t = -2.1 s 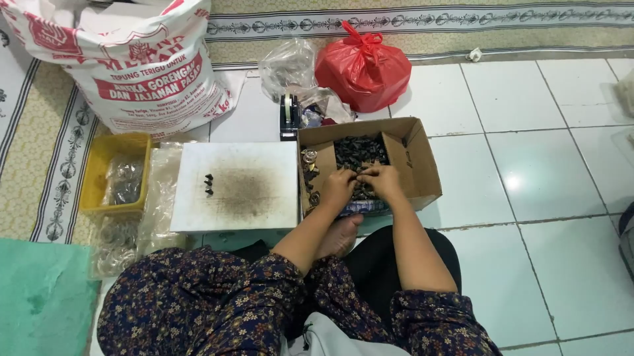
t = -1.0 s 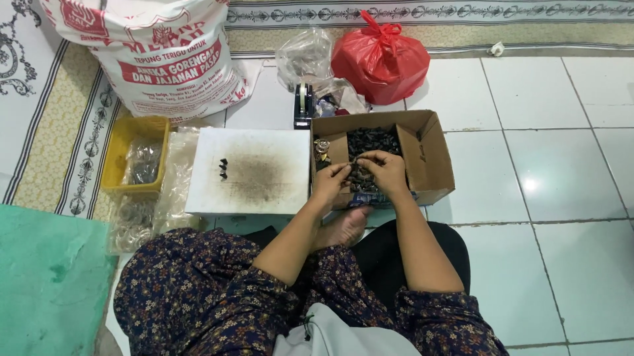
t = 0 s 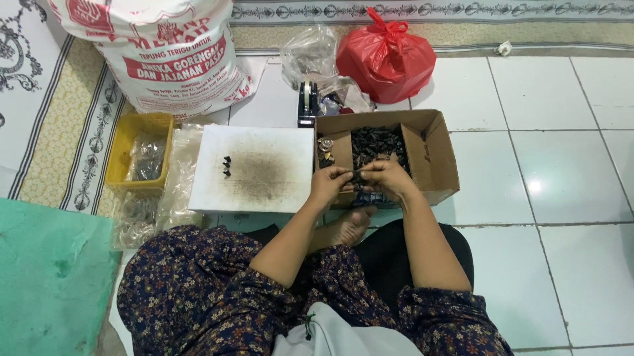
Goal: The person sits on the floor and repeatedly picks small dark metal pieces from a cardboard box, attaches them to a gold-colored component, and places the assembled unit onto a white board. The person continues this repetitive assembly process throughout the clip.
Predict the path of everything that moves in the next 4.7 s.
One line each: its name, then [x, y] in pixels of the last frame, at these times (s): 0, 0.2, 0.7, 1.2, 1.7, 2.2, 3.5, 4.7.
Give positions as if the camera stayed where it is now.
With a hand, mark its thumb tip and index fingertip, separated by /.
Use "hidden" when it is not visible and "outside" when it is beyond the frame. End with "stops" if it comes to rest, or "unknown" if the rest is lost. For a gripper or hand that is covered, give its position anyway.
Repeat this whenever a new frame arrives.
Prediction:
small dark metal piece: [357, 176] [355, 176] [316, 186] [256, 191] [238, 157] [224, 144] [229, 152] [229, 152]
left hand: [354, 174]/[352, 170] [354, 176]/[352, 172] [309, 186]/[309, 181] [248, 196]/[246, 189] [228, 159]/[229, 154] [209, 143]/[211, 136] [371, 162]/[371, 163] [375, 155]/[375, 150]
right hand: [357, 175]/[359, 174] [355, 174]/[355, 173] [316, 186]/[318, 183] [252, 192]/[256, 189] [234, 156]/[237, 154] [226, 145]/[226, 138] [392, 169]/[391, 163] [380, 153]/[381, 152]

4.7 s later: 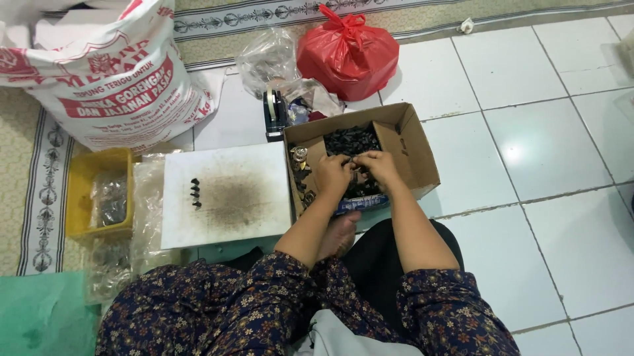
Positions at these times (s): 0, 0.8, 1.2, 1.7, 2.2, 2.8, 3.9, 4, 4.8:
small dark metal piece: [352, 161] [337, 170] [326, 182] [305, 207] [283, 221] [196, 187] [195, 177] stops
left hand: [348, 164]/[348, 158] [332, 171]/[332, 168] [323, 183]/[322, 180] [299, 209]/[299, 204] [276, 222]/[276, 220] [185, 188]/[186, 186] [162, 185]/[162, 174] [168, 184]/[166, 174] [337, 192]/[338, 185]
right hand: [354, 159]/[355, 158] [344, 166]/[347, 160] [330, 176]/[329, 173] [304, 212]/[306, 209] [282, 223]/[285, 222] [196, 191]/[200, 183] [251, 153]/[243, 144] [290, 151]/[285, 142] [351, 188]/[346, 175]

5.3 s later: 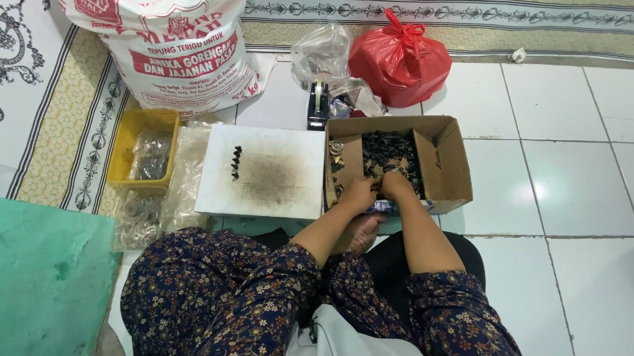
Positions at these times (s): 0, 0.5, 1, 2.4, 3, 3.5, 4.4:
small dark metal piece: hidden hidden [374, 171] [360, 171] [330, 179] [304, 198] [246, 185]
left hand: [375, 191]/[374, 181] [374, 191]/[374, 177] [378, 175]/[372, 164] [358, 172]/[355, 167] [327, 179]/[328, 174] [300, 199]/[301, 192] [245, 194]/[243, 190]
right hand: [383, 190]/[383, 186] [378, 184]/[381, 178] [380, 172]/[383, 169] [372, 159]/[373, 156] [336, 174]/[337, 169] [305, 199]/[306, 193] [248, 180]/[250, 174]

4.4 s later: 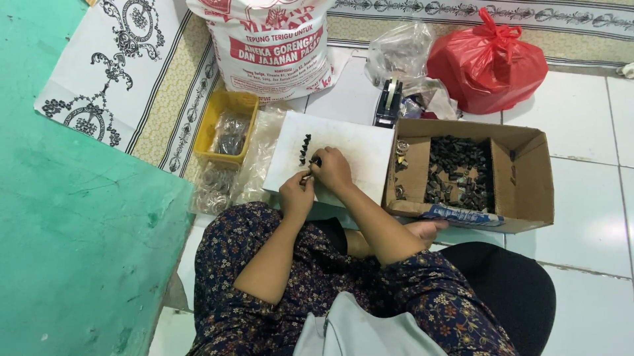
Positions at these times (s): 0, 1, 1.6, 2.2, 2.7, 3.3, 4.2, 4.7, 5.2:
small dark metal piece: hidden hidden hidden hidden [442, 179] [439, 162] [400, 163] [356, 165] [352, 163]
left hand: [310, 178]/[308, 174] [413, 185]/[412, 182] [456, 198]/[452, 187] [452, 203]/[447, 197] [453, 191]/[446, 175] [448, 163]/[436, 154] [407, 175]/[399, 157] [365, 171]/[355, 157] [354, 167]/[350, 159]
right hand: [313, 165]/[315, 160] [454, 195]/[461, 189] [460, 199]/[461, 197] [462, 199]/[460, 198] [444, 181]/[447, 176] [445, 173]/[448, 159] [406, 165]/[402, 163] [407, 144]/[405, 142] [359, 161]/[358, 157]

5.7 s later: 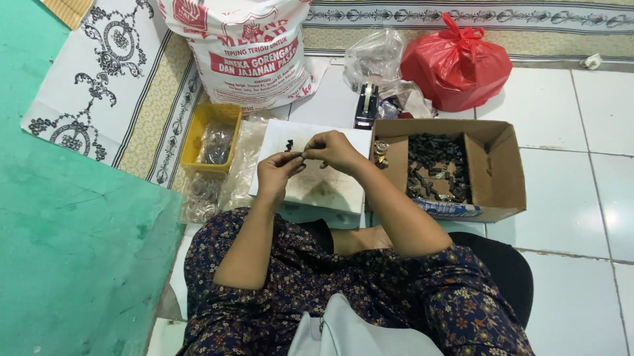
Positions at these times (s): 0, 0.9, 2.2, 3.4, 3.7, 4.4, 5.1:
small dark metal piece: hidden hidden hidden [428, 164] [419, 163] [421, 155] [385, 159]
left hand: [303, 159]/[300, 154] [284, 151]/[283, 143] [396, 168]/[399, 163] [428, 167]/[432, 157] [419, 163]/[418, 158] [419, 159]/[414, 155] [381, 157]/[382, 158]
right hand: [304, 155]/[305, 152] [298, 152]/[298, 145] [439, 184]/[439, 180] [431, 169]/[431, 165] [422, 164]/[423, 162] [420, 152]/[417, 156] [389, 151]/[391, 150]

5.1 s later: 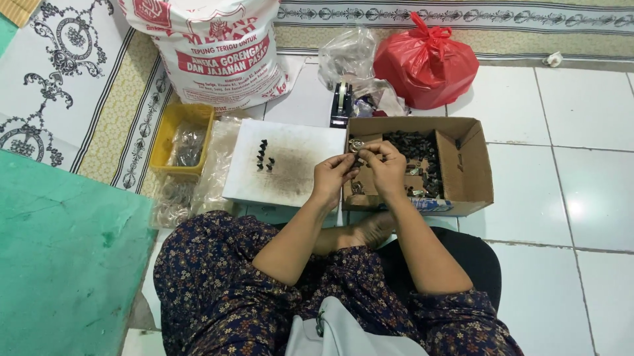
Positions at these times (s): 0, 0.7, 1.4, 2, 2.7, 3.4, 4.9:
small dark metal piece: [357, 156] [344, 175] [334, 186] [311, 185] [297, 173] [279, 151] [272, 151]
left hand: [353, 155]/[354, 155] [339, 173]/[340, 173] [331, 182]/[332, 183] [305, 187]/[305, 181] [290, 173]/[288, 169] [273, 154]/[273, 148] [395, 182]/[397, 177]
right hand: [361, 149]/[362, 148] [343, 177]/[345, 171] [332, 186]/[336, 180] [308, 187]/[309, 183] [291, 171]/[294, 172] [277, 151]/[280, 145] [417, 180]/[417, 179]

